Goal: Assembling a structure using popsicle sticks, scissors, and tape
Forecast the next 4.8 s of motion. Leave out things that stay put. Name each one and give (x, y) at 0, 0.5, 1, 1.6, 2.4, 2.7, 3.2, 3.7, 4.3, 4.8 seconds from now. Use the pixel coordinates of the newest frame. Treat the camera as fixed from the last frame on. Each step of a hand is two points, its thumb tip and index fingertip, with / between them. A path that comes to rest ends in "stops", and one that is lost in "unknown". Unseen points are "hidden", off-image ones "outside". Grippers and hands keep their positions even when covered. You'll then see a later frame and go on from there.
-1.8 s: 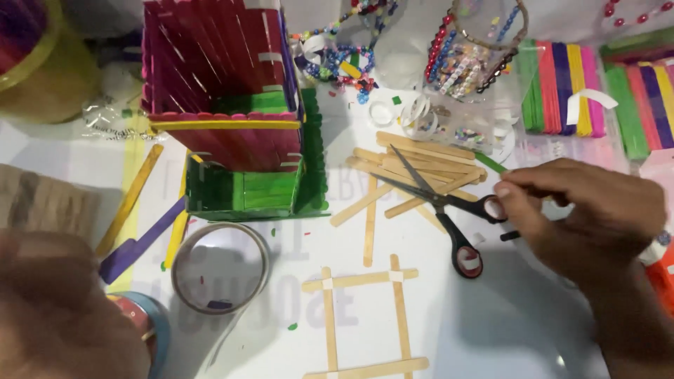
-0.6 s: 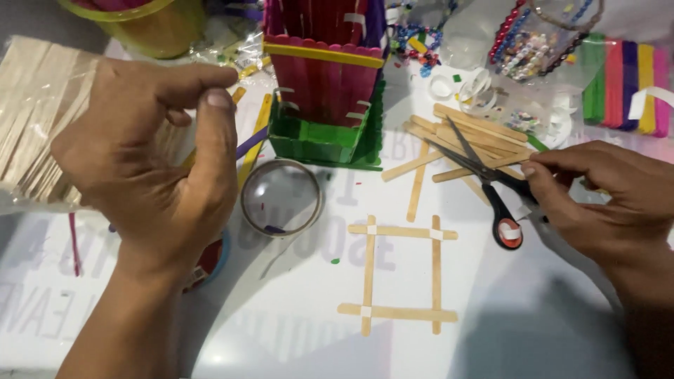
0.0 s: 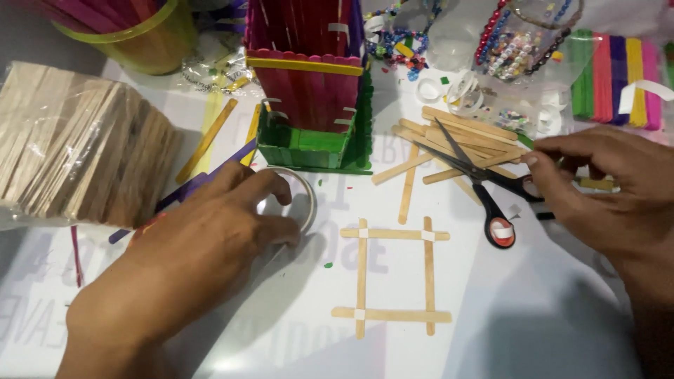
black scissors with red-lined handles: (476, 174) (476, 174) (476, 174) (476, 174) (476, 174) (482, 179) (492, 190) (543, 138) (634, 75) (608, 80)
left hand: (264, 245)/(294, 247) (271, 278)/(279, 264) (302, 231)/(316, 220) (315, 229)/(333, 222) (312, 237)/(330, 229) (314, 236)/(328, 230) (311, 237)/(327, 227) (314, 238)/(329, 231) (316, 246)/(330, 241) (259, 292)/(262, 303)
right hand: (528, 150)/(534, 132) (513, 190)/(515, 163) (511, 222)/(511, 173) (512, 235)/(499, 240) (497, 222)/(502, 166) (512, 228)/(506, 207) (532, 229)/(516, 207) (593, 191)/(589, 114) (645, 144)/outside (562, 160)/(627, 72)

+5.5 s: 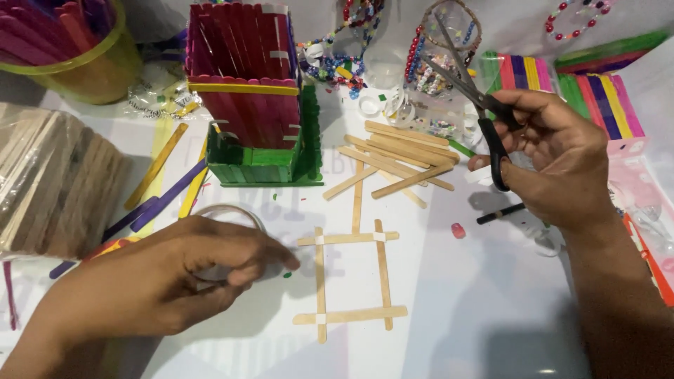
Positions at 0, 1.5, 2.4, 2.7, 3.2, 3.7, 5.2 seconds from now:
black scissors with red-lined handles: (481, 103) (586, 74) (553, 88) (540, 89) (523, 94) (560, 84) (333, 205)
roll of white tape: (226, 234) (226, 234) (226, 234) (243, 244) (173, 197) (175, 238) (156, 301)
left hand: (250, 279)/(226, 287) (357, 153)/(368, 157) (212, 284)/(253, 264) (193, 281)/(256, 283) (143, 248)/(177, 236) (154, 256)/(181, 220) (208, 224)/(205, 172)
right hand: (472, 169)/(497, 97) (528, 121)/(575, 67) (514, 131)/(542, 82) (505, 139)/(531, 89) (490, 148)/(515, 93) (528, 155)/(504, 112) (372, 268)/(355, 213)

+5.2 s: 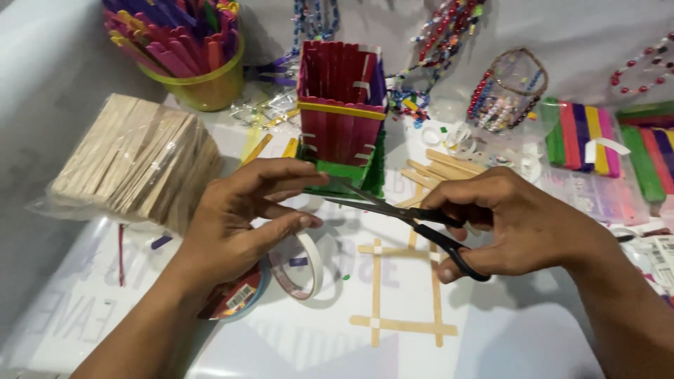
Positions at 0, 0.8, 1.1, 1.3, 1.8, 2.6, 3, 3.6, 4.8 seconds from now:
black scissors with red-lined handles: (409, 216) (382, 221) (381, 223) (385, 223) (392, 230) (406, 193) (410, 192) (424, 188) (426, 199)
roll of white tape: (295, 263) (294, 275) (294, 274) (294, 277) (297, 279) (285, 255) (267, 253) hidden hidden
blue ribbon roll with red label: (232, 290) (232, 290) (232, 290) (232, 290) (232, 290) (232, 290) (232, 290) (173, 274) (194, 278)
small piece of white tape: hidden hidden hidden hidden (336, 206) (362, 158) (362, 156) (377, 143) hidden
left hand: (309, 216)/(313, 174) (320, 232)/(331, 208) (318, 230)/(330, 212) (318, 232)/(333, 217) (318, 237)/(334, 219) (268, 203)/(266, 210) (282, 201)/(269, 197) (275, 232)/(252, 243) (396, 181)/(390, 182)
right hand: (437, 278)/(425, 226) (403, 280)/(379, 222) (407, 282)/(383, 226) (411, 281)/(390, 231) (412, 275)/(397, 245) (428, 257)/(414, 203) (432, 247)/(419, 203) (445, 249)/(434, 196) (468, 234)/(458, 204)

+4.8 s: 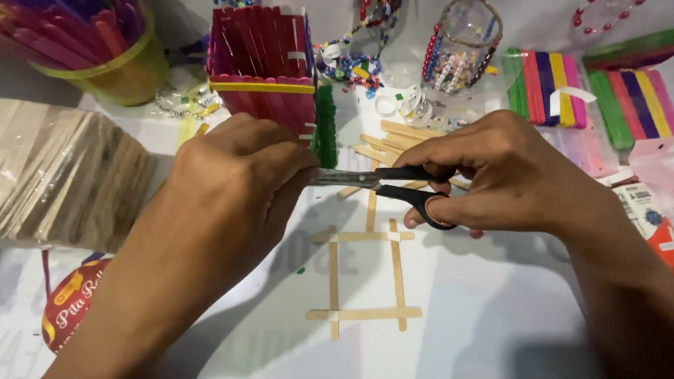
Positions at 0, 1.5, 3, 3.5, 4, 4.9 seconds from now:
black scissors with red-lined handles: (371, 180) (498, 190) stops
left hand: (314, 168)/(309, 170) (400, 262)/(386, 256) (384, 246)/(371, 250) (342, 312)/(341, 331) (343, 313)/(341, 342) (337, 307)/(341, 340)
right hand: (413, 215)/(398, 184) (499, 225)/(488, 211) (411, 262)/(419, 266) (412, 301)/(421, 313) (411, 307)/(420, 321) (399, 299)/(409, 311)

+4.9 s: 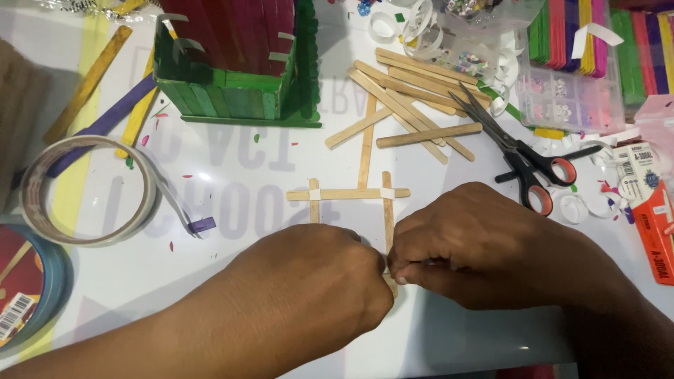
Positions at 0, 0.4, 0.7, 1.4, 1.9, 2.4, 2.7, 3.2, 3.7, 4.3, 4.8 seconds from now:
left hand: (324, 277)/(329, 316) (327, 279)/(338, 309) (332, 300)/(339, 320) (333, 311)/(335, 338) (331, 311)/(328, 331) (333, 317)/(327, 336) (345, 323)/(331, 335) (349, 327)/(335, 336) (363, 327)/(342, 318) (353, 349)/(335, 352) (365, 329)/(336, 329)
right hand: (402, 269)/(413, 282) (436, 243)/(444, 277) (401, 217)/(443, 267) (419, 252)/(437, 254) (432, 252)/(440, 252) (429, 252)/(439, 255) (415, 263)/(440, 255) (417, 261)/(438, 256) (397, 249)/(448, 239) (455, 202)/(489, 205) (460, 196)/(496, 196)

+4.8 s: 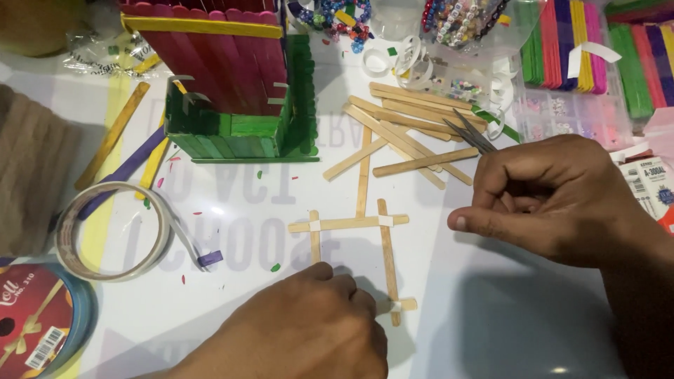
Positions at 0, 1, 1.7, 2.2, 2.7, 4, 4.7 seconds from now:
small piece of white tape: (396, 306) (396, 306) (396, 303) (396, 297) stops
left hand: (367, 358)/(339, 358) (237, 285)/(269, 281) (278, 306)/(287, 315) (289, 305)/(296, 315) (279, 320)/(280, 331) (342, 288)/(317, 296) (333, 276)/(320, 274)
right hand: (454, 226)/(488, 226) (431, 310)/(430, 287) (412, 310)/(437, 302) (410, 300)/(427, 298) (410, 299)/(422, 302) (412, 264)/(397, 259) (417, 302)/(414, 282)

